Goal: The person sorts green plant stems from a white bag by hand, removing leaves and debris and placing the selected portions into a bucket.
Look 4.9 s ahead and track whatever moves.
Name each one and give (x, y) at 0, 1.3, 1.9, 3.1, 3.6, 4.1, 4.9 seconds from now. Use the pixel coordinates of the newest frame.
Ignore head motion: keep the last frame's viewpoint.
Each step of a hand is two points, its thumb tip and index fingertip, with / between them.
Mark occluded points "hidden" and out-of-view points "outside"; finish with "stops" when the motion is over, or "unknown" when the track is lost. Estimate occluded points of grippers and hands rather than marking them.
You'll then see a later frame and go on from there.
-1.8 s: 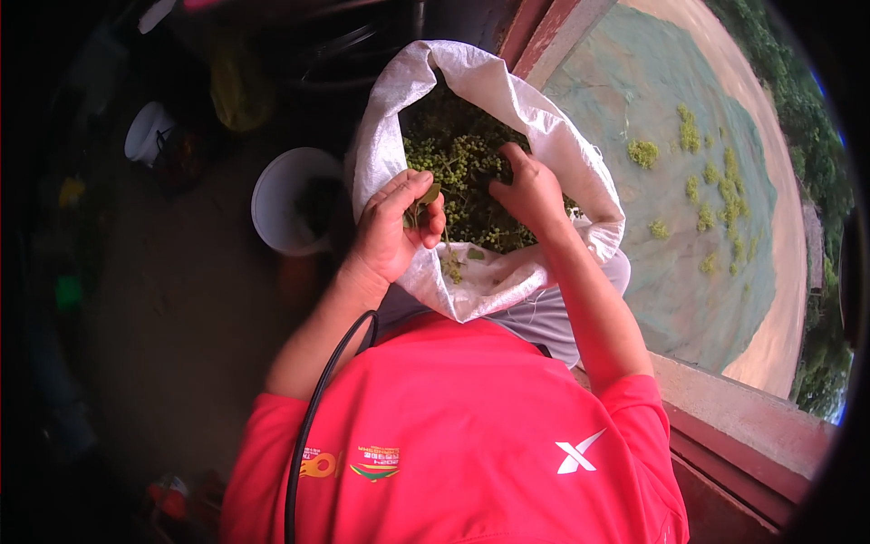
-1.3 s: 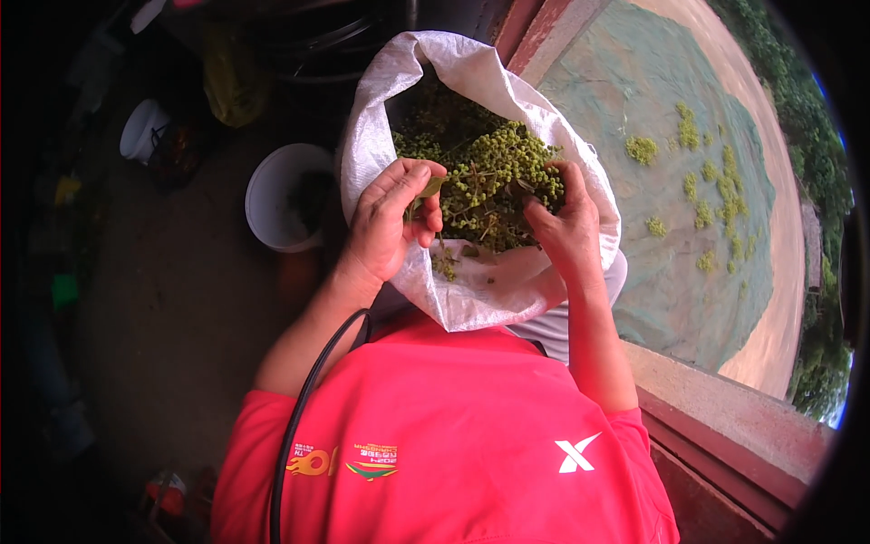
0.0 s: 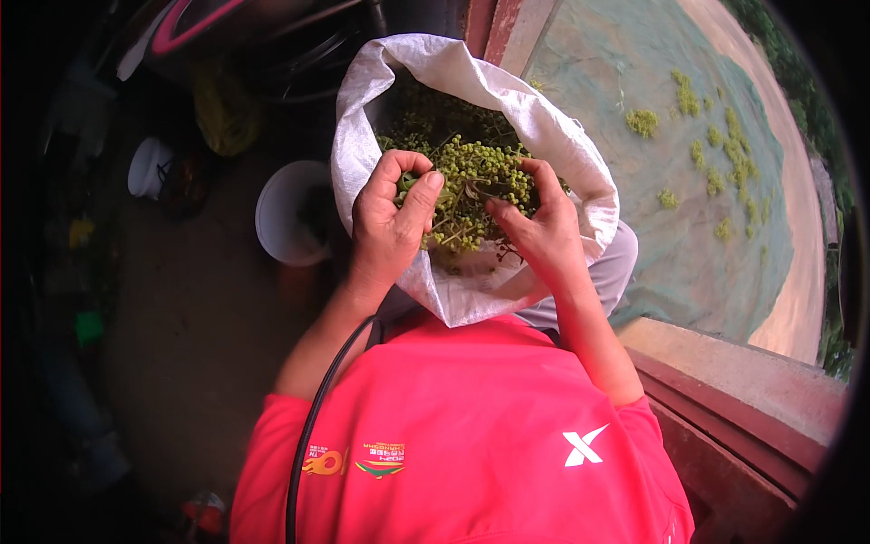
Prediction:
green peppercorn cluster: (476, 190) (475, 197) (467, 198) (487, 211) (491, 211) (489, 214) (517, 209)
bunch of green leaves: hidden (416, 180) (397, 176) (470, 210) (478, 219) (453, 204) (327, 167)
left hand: (439, 182)/(433, 183) (441, 178)/(442, 177) (426, 170)/(424, 166) (477, 216)/(484, 192) (481, 217)/(488, 201) (462, 205)/(461, 198) (345, 155)/(350, 140)
right hand: (493, 204)/(513, 169) (485, 204)/(505, 178) (511, 193)/(510, 171) (501, 224)/(507, 212) (510, 223)/(519, 213) (511, 226)/(520, 214) (553, 203)/(554, 191)

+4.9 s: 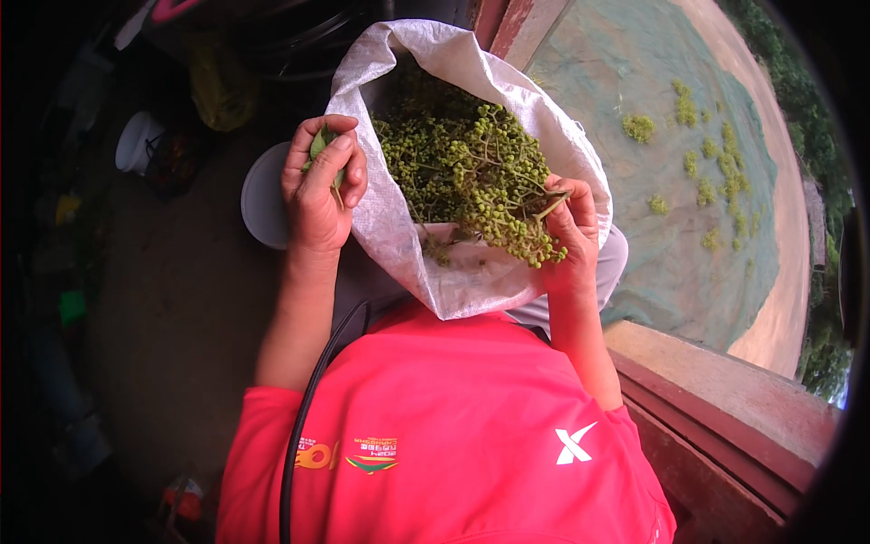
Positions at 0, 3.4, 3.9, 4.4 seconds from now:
white woven sack: (469, 169) hidden (453, 173) (448, 175)
green peppercorn cluster: hidden (482, 204) (497, 204) (529, 164)
right hand: (551, 203)/(553, 192) (485, 217)/(500, 213) (514, 186)/(522, 203) (571, 154)/(548, 147)

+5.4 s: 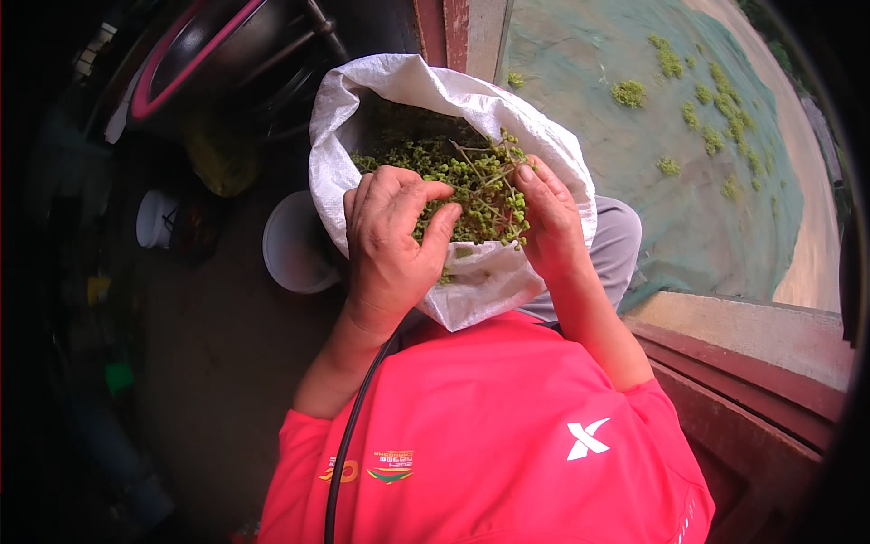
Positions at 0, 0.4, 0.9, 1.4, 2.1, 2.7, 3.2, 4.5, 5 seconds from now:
green peppercorn cluster: (487, 190) (493, 192) (482, 200) (471, 205) (464, 212) (476, 225) hidden hidden hidden
left hand: (449, 211)/(444, 198) (436, 207)/(439, 203) (453, 209)/(453, 197) (453, 204)/(448, 201) (410, 201)/(401, 194) (335, 203)/(338, 196) (294, 189)/(300, 176) (361, 192)/(376, 186) (436, 178)/(428, 162)
right hand: (524, 168)/(511, 167) (530, 165)/(518, 165) (505, 177)/(503, 195) (497, 181)/(494, 201) (498, 186)/(495, 196) (508, 199)/(504, 202) (653, 31)/(626, 18) (477, 192)/(477, 181) (486, 215)/(494, 200)

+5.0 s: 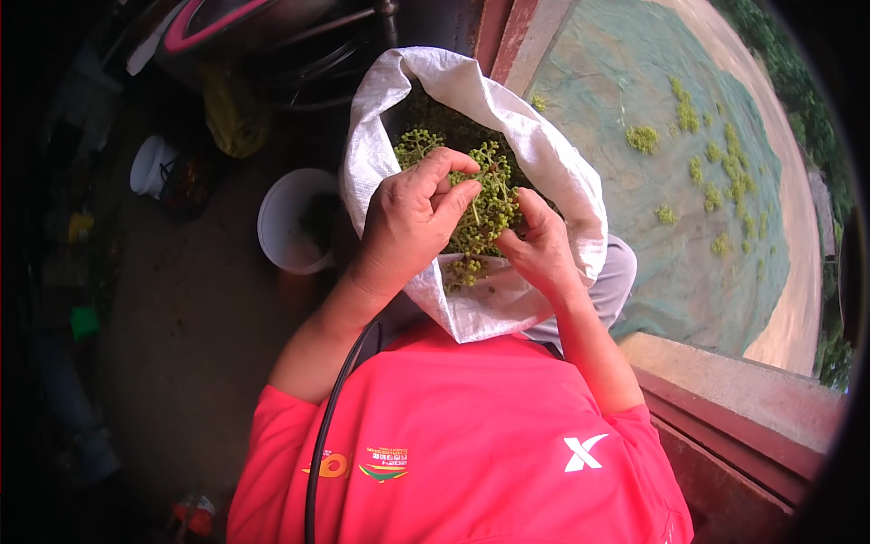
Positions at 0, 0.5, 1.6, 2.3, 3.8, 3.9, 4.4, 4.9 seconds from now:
green peppercorn cluster: (483, 204) (472, 212) (469, 211) (487, 197) (469, 200) (473, 207) (456, 201) (440, 195)
left hand: (471, 187)/(467, 170) (455, 194)/(448, 183) (450, 195)/(447, 195) (481, 217)/(480, 214) (290, 197)/(288, 194) (287, 221)/(284, 213) (384, 177)/(348, 151) (344, 194)/(345, 172)
right hand: (501, 231)/(512, 219) (495, 243)/(503, 223) (476, 219)/(477, 193) (496, 215)/(500, 189) (507, 213)/(511, 194) (510, 218)/(519, 196) (413, 234)/(426, 156) (442, 208)/(451, 179)

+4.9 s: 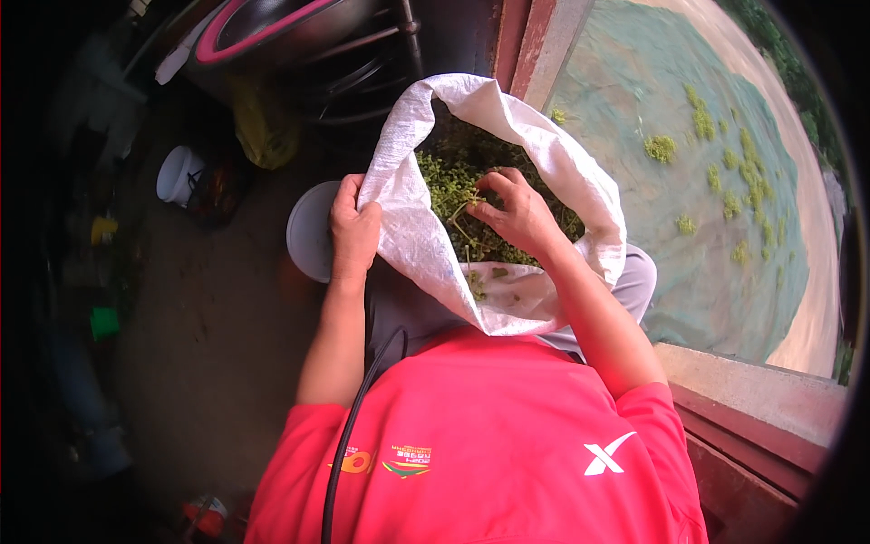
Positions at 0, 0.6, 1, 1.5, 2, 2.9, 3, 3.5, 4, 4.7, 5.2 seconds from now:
green peppercorn cluster: (465, 204) (471, 213) (524, 231) (539, 260) (590, 239) (692, 206) (701, 204) stops
green peppercorn cluster: hidden hidden hidden hidden (500, 211) (510, 209) (496, 215) (482, 224) (504, 230) (513, 217) (546, 206)
left hand: (373, 203)/(374, 182) (364, 209)/(365, 186) (369, 194)/(364, 170) (480, 209)/(490, 197) (467, 216)/(467, 208) (479, 216)/(481, 207) (481, 221)/(485, 212) (469, 208)/(478, 209) (496, 226)/(494, 228) (450, 201)/(455, 193) (474, 210)/(456, 208)
right hand: (467, 218)/(475, 189) (486, 215)/(486, 193) (545, 227)/(543, 205) (554, 258)/(556, 240) (600, 235)/(589, 214) (613, 163)/(617, 132) (524, 208)/(518, 169) (505, 235)/(511, 226) (512, 238)/(516, 228) (547, 219)/(546, 216) (580, 208)/(577, 205)

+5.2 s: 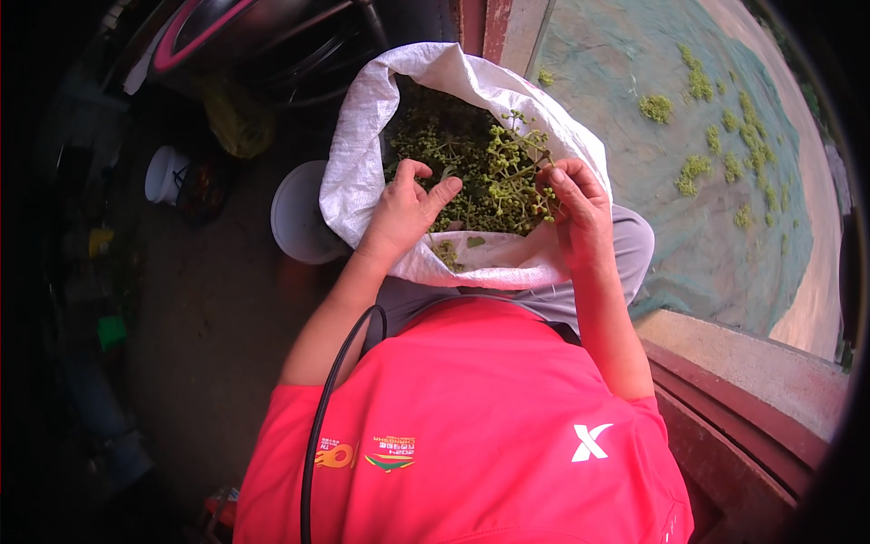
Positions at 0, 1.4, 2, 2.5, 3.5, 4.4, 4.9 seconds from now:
green peppercorn cluster: (519, 174) (548, 175) (548, 180) (548, 183) hidden (671, 146) (671, 146)
bunch of green leaves: hidden (412, 169) (450, 167) (364, 145) (380, 157) (400, 161) (294, 194)
left hand: (445, 182)/(428, 181) (418, 147)/(415, 147) (461, 176)/(455, 169) (375, 149)/(382, 140) (384, 160)/(382, 157) (387, 162)/(387, 152) (289, 196)/(281, 190)
right hand: (557, 174)/(553, 171) (586, 180)/(577, 176) unknown

